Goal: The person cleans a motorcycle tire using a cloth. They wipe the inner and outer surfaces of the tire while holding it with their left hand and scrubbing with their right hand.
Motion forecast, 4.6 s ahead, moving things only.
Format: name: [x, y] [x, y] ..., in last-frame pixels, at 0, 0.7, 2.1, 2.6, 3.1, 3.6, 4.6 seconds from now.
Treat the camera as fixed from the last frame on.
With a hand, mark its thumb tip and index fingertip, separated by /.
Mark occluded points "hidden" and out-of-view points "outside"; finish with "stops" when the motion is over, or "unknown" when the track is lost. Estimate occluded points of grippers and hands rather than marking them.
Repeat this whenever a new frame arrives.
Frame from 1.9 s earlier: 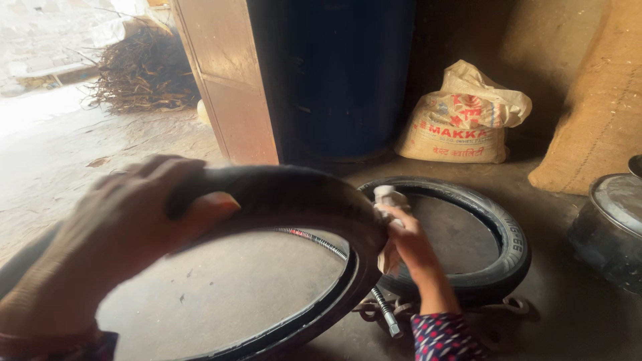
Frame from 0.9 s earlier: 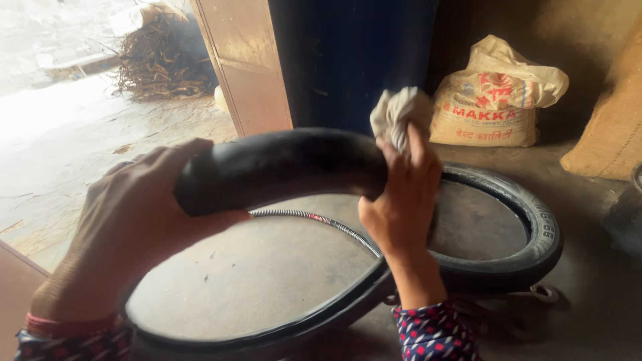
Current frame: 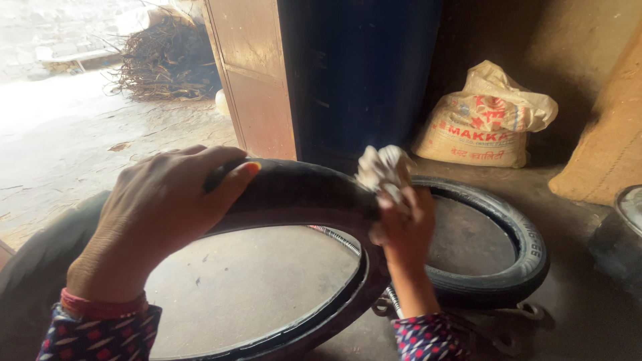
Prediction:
black motorcycle tire: [266, 201] [279, 200] [298, 202] [270, 214] [292, 202] [288, 202] [293, 203]
off-white cleaning cloth: [384, 174] [338, 135] [385, 163] [309, 152] [425, 218] [415, 212] [372, 150]
left hand: [254, 171]/[243, 167] [268, 169]/[256, 179] [270, 167]/[266, 176] [268, 147]/[268, 175] [266, 152]/[261, 177] [258, 161]/[263, 168] [267, 149]/[259, 147]
right hand: [385, 196]/[392, 194] [325, 184]/[328, 162] [389, 179]/[387, 174] [276, 209]/[293, 170] [398, 237]/[413, 221] [426, 219]/[415, 213] [361, 178]/[365, 159]

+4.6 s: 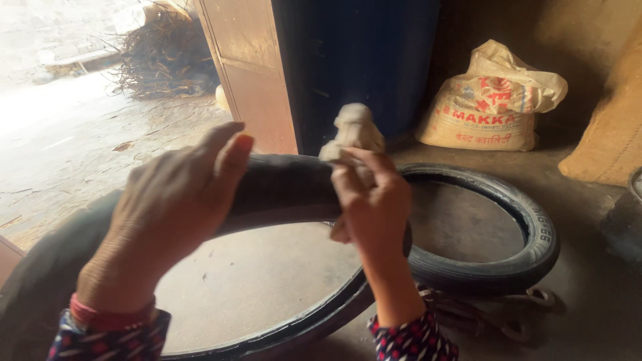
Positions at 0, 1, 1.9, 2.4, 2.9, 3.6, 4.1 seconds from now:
black motorcycle tire: [271, 198] [268, 194] [231, 208] [244, 199] [275, 190] [246, 202] [256, 200]
off-white cleaning cloth: [353, 140] [426, 222] [336, 167] [311, 129] [402, 204] [316, 155] [335, 153]
left hand: [238, 142]/[235, 141] [228, 154]/[213, 176] [158, 168]/[147, 202] [231, 176]/[230, 174] [214, 157]/[218, 175] [201, 177]/[203, 173] [204, 177]/[208, 186]
right hand: [342, 170]/[347, 149] [358, 242]/[416, 216] [298, 224]/[294, 179] [274, 173]/[295, 123] [414, 199]/[409, 196] [299, 161]/[306, 131] [341, 157]/[336, 144]

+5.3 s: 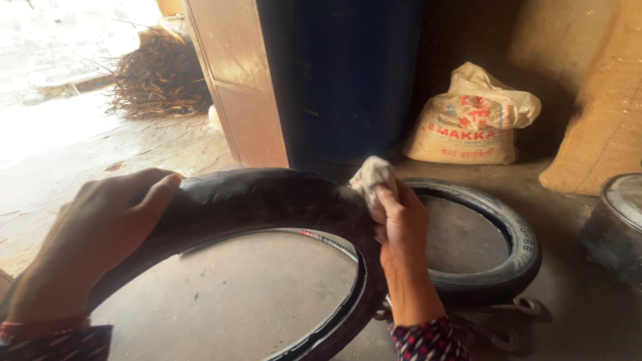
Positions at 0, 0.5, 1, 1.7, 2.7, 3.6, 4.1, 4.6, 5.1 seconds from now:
black motorcycle tire: [241, 206] [220, 207] [204, 218] [213, 219] [228, 213] [217, 216] [213, 221] [208, 219] [215, 211]
off-white cleaning cloth: [373, 183] [356, 192] [298, 226] [325, 281] outside [433, 201] [270, 184] [344, 184] [399, 242]
left hand: [172, 179]/[174, 186] [172, 180]/[175, 190] [179, 182]/[184, 194] [174, 184]/[180, 205] [170, 177]/[172, 199] [190, 180]/[193, 198] [198, 180]/[200, 196] [178, 181]/[187, 198] [171, 182]/[185, 196]
right hand: [379, 186]/[378, 179] [363, 153]/[368, 163] [288, 191]/[292, 186] [379, 211]/[371, 206] outside [473, 204]/[470, 179] [253, 208]/[278, 168] [346, 199]/[347, 182] [396, 239]/[397, 236]

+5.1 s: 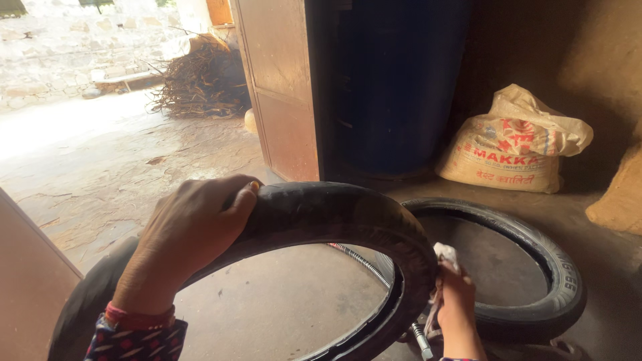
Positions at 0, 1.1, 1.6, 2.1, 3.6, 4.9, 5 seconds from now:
black motorcycle tire: [281, 219] [292, 229] [303, 233] [295, 228] [297, 229] [298, 233] [293, 230]
off-white cleaning cloth: [443, 266] [376, 180] [448, 255] [444, 239] [442, 230] [428, 209] [439, 227]
left hand: [246, 188]/[253, 201] [257, 196]/[266, 208] [271, 197]/[277, 207] [260, 194]/[269, 207] [283, 191]/[281, 202] [268, 177]/[269, 193] [259, 177]/[257, 196]
right hand: [441, 262]/[441, 259] [380, 199]/[378, 179] [451, 250]/[439, 261] [444, 248]/[445, 237] [447, 220]/[445, 221] [425, 210]/[428, 208] [437, 227]/[437, 230]

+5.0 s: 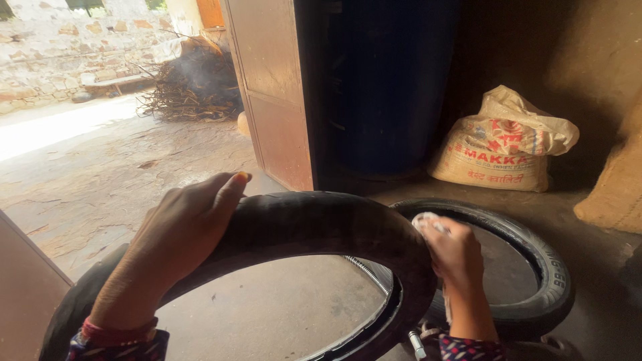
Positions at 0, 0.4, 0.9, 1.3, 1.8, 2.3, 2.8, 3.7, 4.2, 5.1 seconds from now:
black motorcycle tire: [276, 231] [262, 225] [264, 230] [238, 247] [267, 229] [273, 231] [277, 231] [263, 232] [270, 235] [264, 219]
off-white cleaning cloth: [426, 224] [419, 227] [327, 187] [282, 199] [362, 193] [370, 202] [366, 198] [313, 195] [316, 194] [401, 216]
left hand: [239, 177]/[239, 197] [222, 185]/[219, 200] [242, 187]/[230, 219] [240, 186]/[236, 213] [252, 190]/[250, 207] [259, 192]/[253, 208] [268, 199]/[256, 207] [249, 192]/[246, 210] [258, 207]/[256, 198] [248, 188]/[248, 182]
right hand: [424, 224]/[425, 227] [419, 223]/[419, 228] [320, 209]/[324, 186] [252, 227]/[254, 198] [364, 197]/[363, 187] [370, 195]/[369, 188] [364, 192]/[362, 188] [302, 214]/[302, 199] [305, 213]/[304, 197] [386, 215]/[398, 203]

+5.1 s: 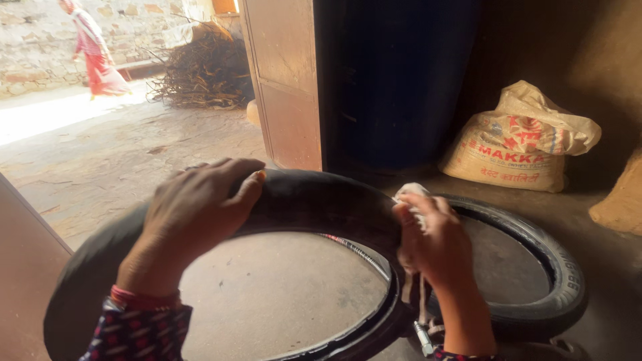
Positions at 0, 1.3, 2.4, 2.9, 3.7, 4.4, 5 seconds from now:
black motorcycle tire: [276, 208] [275, 212] [285, 204] [289, 222] [279, 232] [258, 223] [259, 217]
off-white cleaning cloth: [411, 211] [345, 198] [434, 304] [402, 195] [385, 208] [422, 276] [406, 203]
left hand: [261, 176]/[260, 171] [232, 178]/[233, 179] [211, 179]/[213, 175] [235, 192]/[235, 199] [233, 175]/[217, 211] [173, 166]/[179, 181] [224, 171]/[212, 208]
right hand: [397, 209]/[408, 198] [319, 221]/[334, 185] [444, 274]/[432, 275] [406, 194]/[403, 188] [399, 202]/[396, 186] [429, 264]/[424, 259] [359, 220]/[345, 196]

